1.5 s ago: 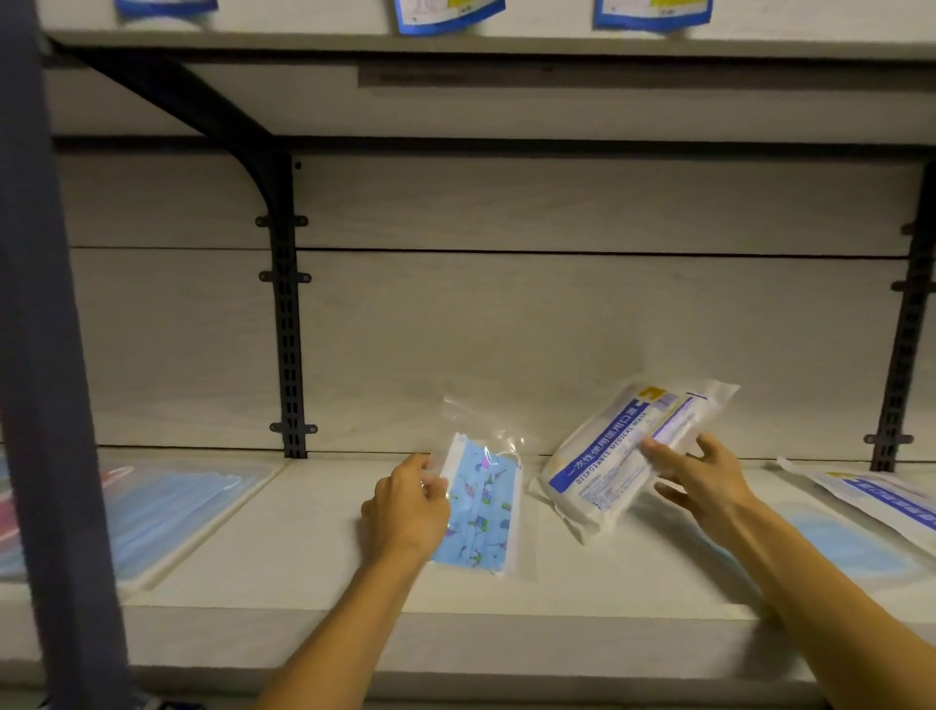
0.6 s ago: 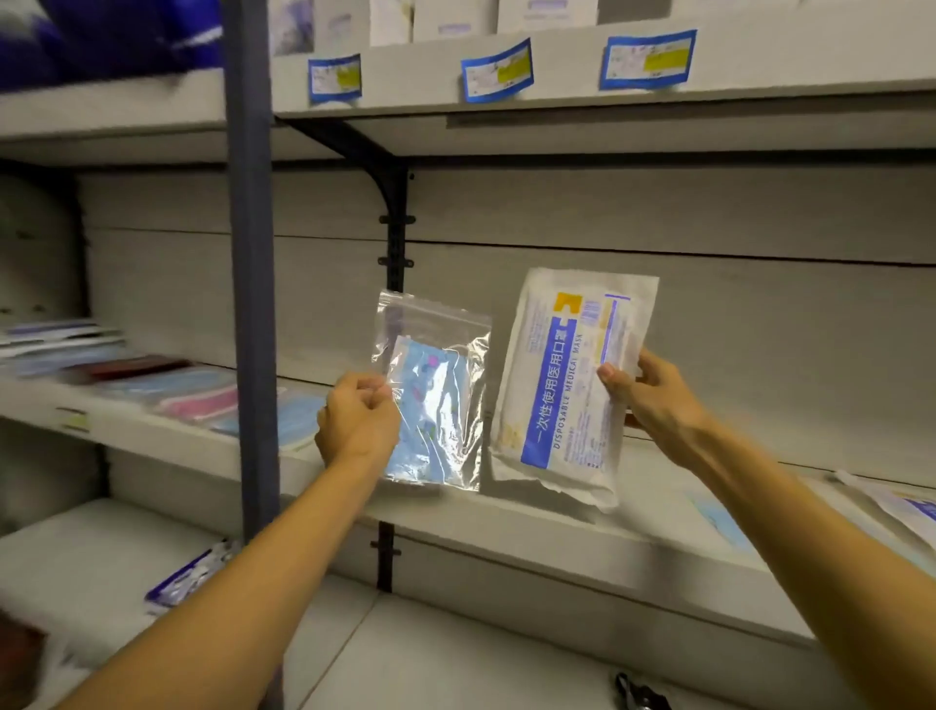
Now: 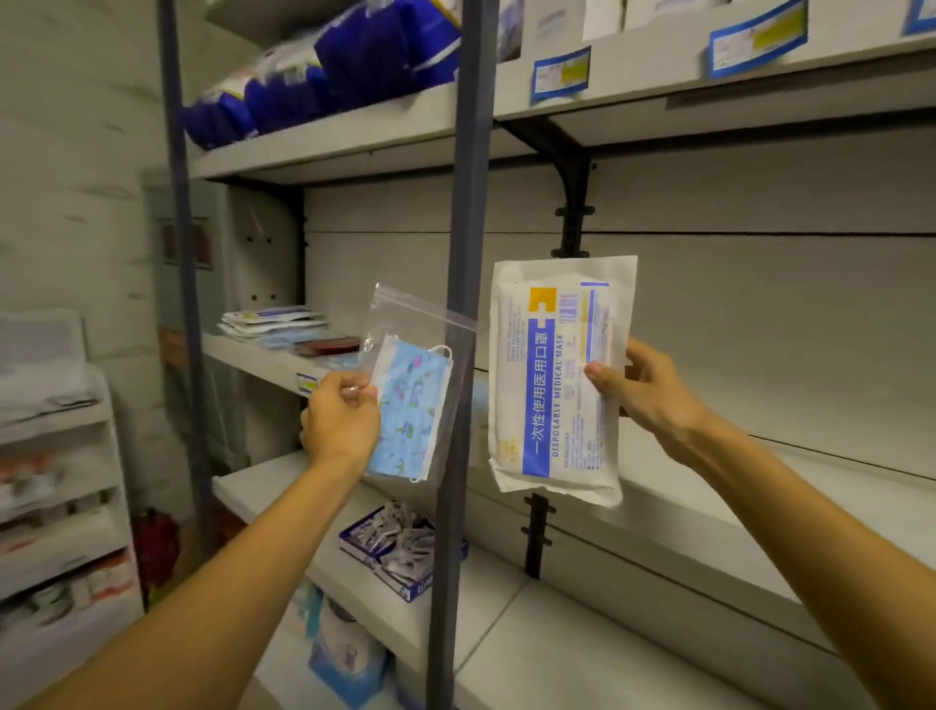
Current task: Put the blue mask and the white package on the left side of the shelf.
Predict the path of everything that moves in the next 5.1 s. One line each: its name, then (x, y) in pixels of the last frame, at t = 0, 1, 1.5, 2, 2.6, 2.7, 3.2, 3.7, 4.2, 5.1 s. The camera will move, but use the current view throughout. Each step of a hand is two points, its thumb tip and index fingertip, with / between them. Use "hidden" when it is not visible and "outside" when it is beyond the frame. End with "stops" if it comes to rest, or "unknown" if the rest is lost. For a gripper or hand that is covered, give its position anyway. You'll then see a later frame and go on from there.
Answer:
patterned blue mask in clear bag: (412, 398) (209, 357) (211, 326) (229, 317) (266, 319) (270, 321) (275, 333) stops
thick white medical mask package: (560, 376) (248, 316) (244, 293) (224, 294) (226, 290) (228, 289) (230, 287) (226, 283) (208, 282) (212, 290)
left hand: (369, 387)/(368, 383) (179, 345)/(181, 339) (188, 314)/(190, 309) (215, 306)/(220, 302) (266, 305)/(268, 303) (271, 307)/(273, 304) (279, 310)/(282, 299) (252, 294)/(255, 287) (229, 281)/(235, 277) (244, 288)/(251, 285)
right hand: (585, 361)/(584, 347) (354, 310)/(361, 302) (336, 290)/(339, 288) (322, 295)/(331, 295) (320, 297)/(330, 299) (322, 296)/(331, 297) (326, 293)/(331, 294) (312, 288)/(319, 293) (281, 288)/(290, 292) (285, 298)/(294, 311)

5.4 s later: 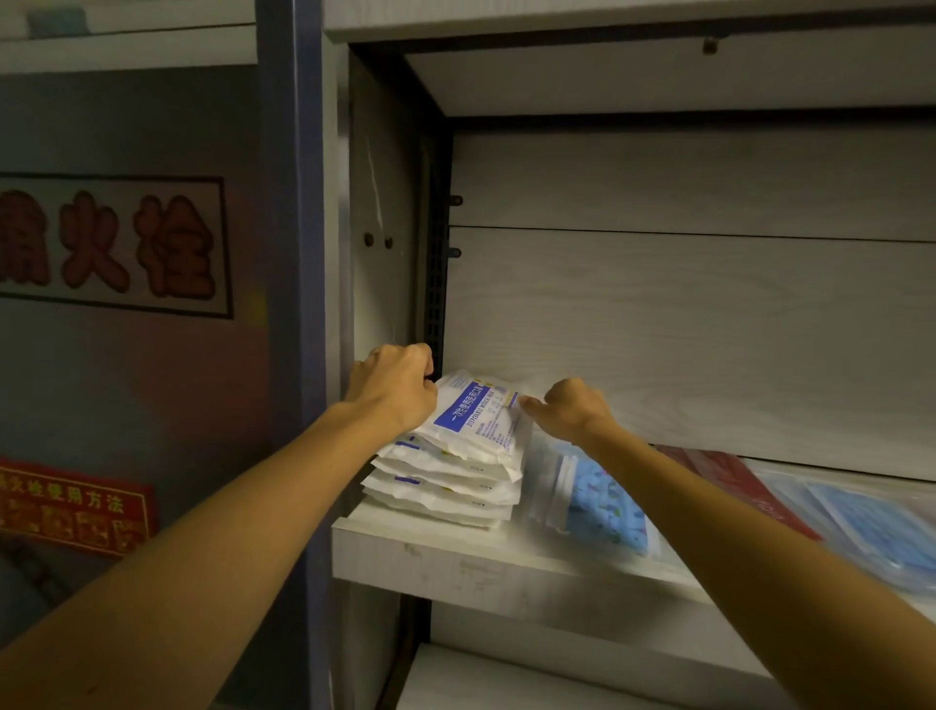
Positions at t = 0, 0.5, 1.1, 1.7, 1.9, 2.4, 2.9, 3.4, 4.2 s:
left hand: (426, 376)/(428, 365) (512, 382)/(509, 372) (857, 474)/(834, 446) outside outside outside outside outside outside
right hand: (519, 395)/(545, 419) (596, 405)/(620, 385) outside outside unknown

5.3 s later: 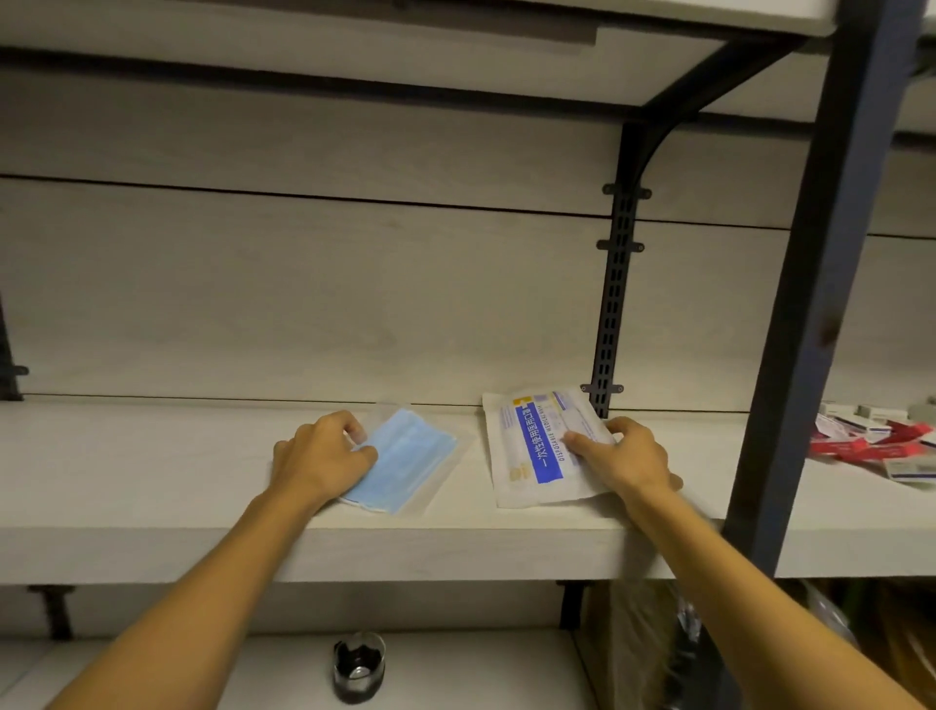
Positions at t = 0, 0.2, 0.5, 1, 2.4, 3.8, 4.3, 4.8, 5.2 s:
plain blue mask in clear bag: (398, 460) (402, 451) (373, 394) (225, 386) hidden hidden outside outside outside
flat white medical mask package: (548, 445) (548, 435) (550, 409) (418, 373) outside outside outside outside outside
left hand: (365, 443)/(359, 439) (364, 434)/(357, 434) (339, 392)/(326, 397) (177, 392)/(155, 393) unknown
right hand: (567, 426)/(595, 427) (567, 418)/(597, 417) (572, 399)/(598, 397) (454, 385)/(459, 386) outside outside outside outside outside

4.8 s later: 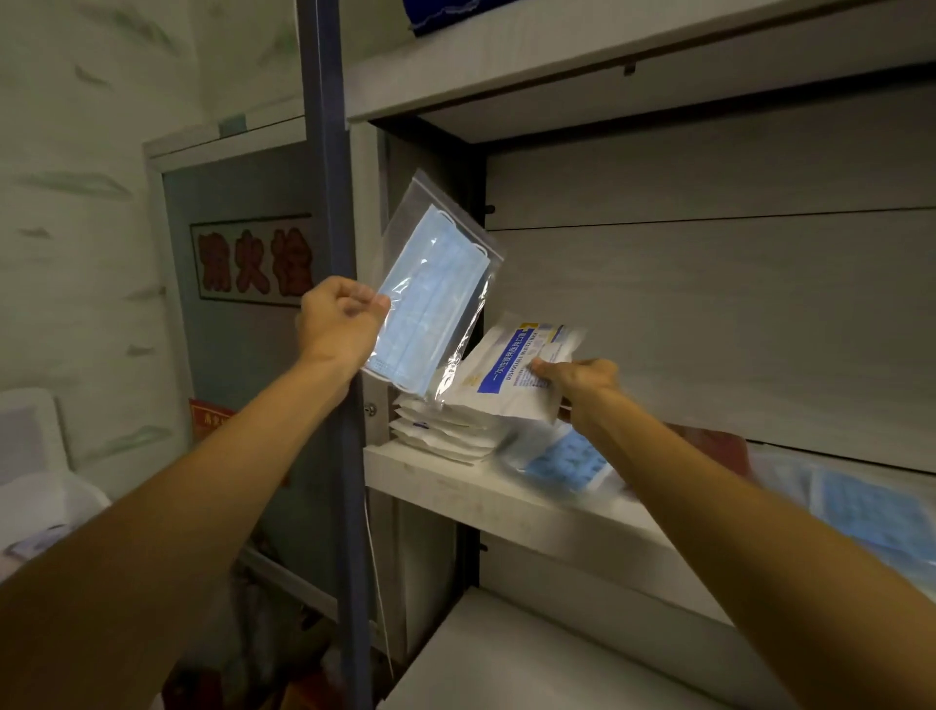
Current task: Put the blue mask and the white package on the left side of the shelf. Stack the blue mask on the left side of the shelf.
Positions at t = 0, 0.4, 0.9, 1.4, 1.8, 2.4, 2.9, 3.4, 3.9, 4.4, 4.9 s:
plain blue mask in clear bag: (431, 293) (422, 275) (426, 283) (426, 283) (438, 284) (503, 310) (679, 349) outside outside outside outside
flat white medical mask package: (515, 369) (489, 360) (492, 368) (487, 376) (491, 379) (491, 379) (491, 379) (491, 379) hidden hidden hidden
left hand: (387, 295)/(371, 295) (392, 279)/(379, 279) (403, 285)/(390, 285) (400, 286)/(388, 286) (413, 285)/(403, 285) (479, 313)/(471, 313) (643, 353)/(618, 361) outside outside outside outside
right hand: (525, 363)/(543, 370) (488, 348)/(510, 362) (478, 358)/(506, 369) (487, 357)/(522, 378) (502, 357)/(534, 378) (591, 370)/(618, 351) (914, 453)/outside outside outside outside outside

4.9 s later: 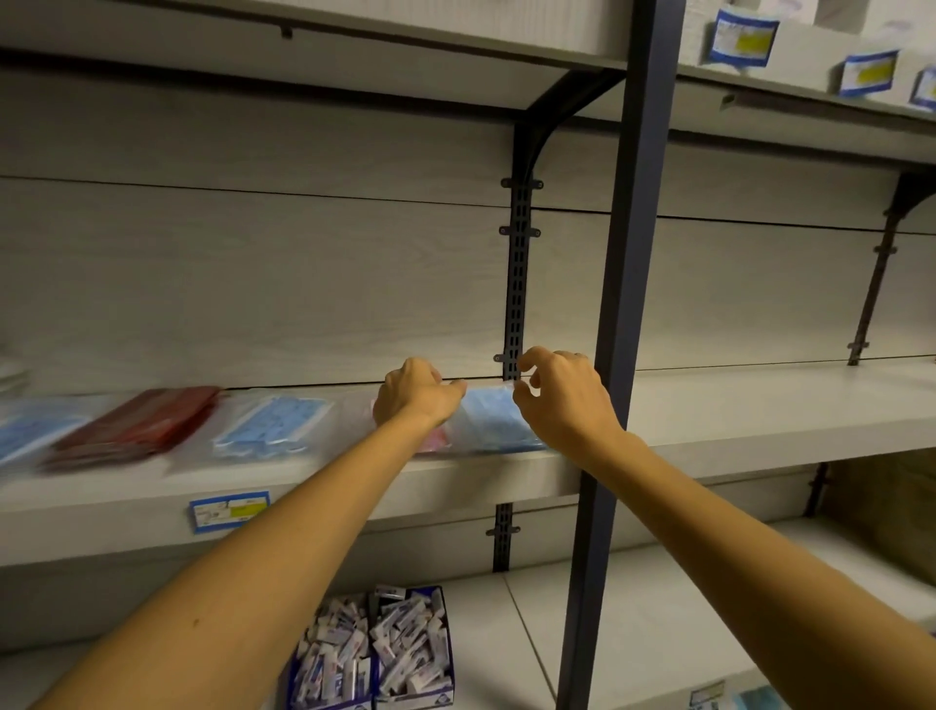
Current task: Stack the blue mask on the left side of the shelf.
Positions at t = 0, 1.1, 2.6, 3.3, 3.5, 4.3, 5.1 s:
plain blue mask in clear bag: (494, 414) (494, 414) (553, 408) (550, 405) (550, 405) hidden hidden
stack of bagged blue masks: (494, 425) (494, 425) (552, 413) stops
left hand: (461, 376)/(442, 383) (447, 419)/(443, 417) (548, 418)/(523, 415) (518, 403)/(506, 397) (529, 418)/(519, 407) (749, 446)/(716, 439) (650, 379)/(634, 378)
right hand: (515, 376)/(520, 351) (636, 438)/(641, 418) (702, 417)/(704, 407) (686, 420)/(690, 408) (690, 440)/(695, 426) (806, 453)/(792, 440) (734, 384)/(721, 376)

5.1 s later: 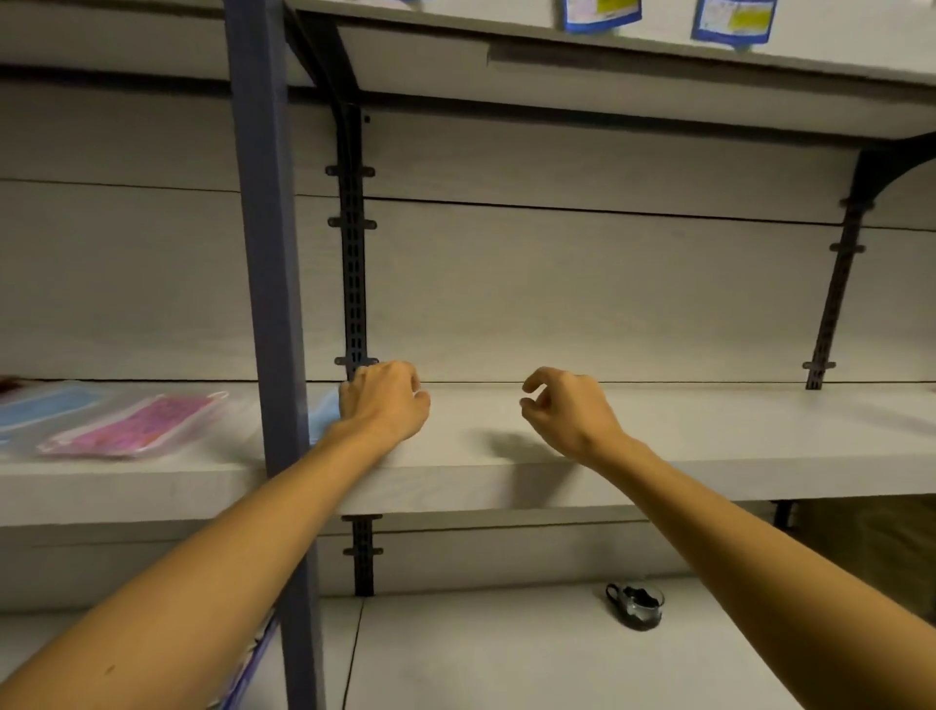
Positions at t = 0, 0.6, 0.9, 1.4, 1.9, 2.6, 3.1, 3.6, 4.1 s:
stack of bagged blue masks: (325, 416) (366, 413) (392, 416) (408, 421) (440, 403) (521, 324) (510, 341) stops
left hand: (420, 386)/(413, 385) (399, 415)/(332, 395) (389, 388)/(367, 395) (414, 419)/(349, 401) (442, 395)/(411, 373) (495, 358)/(470, 332) (503, 362)/(473, 321) (486, 343)/(476, 323) (474, 348)/(486, 341)
right hand: (526, 396)/(523, 387) (510, 391)/(504, 385) (517, 396)/(513, 393) (519, 396)/(515, 393) (517, 387)/(520, 390) (537, 310)/(537, 306) (534, 316)/(538, 307) (539, 324)/(538, 309) (540, 331)/(533, 334)

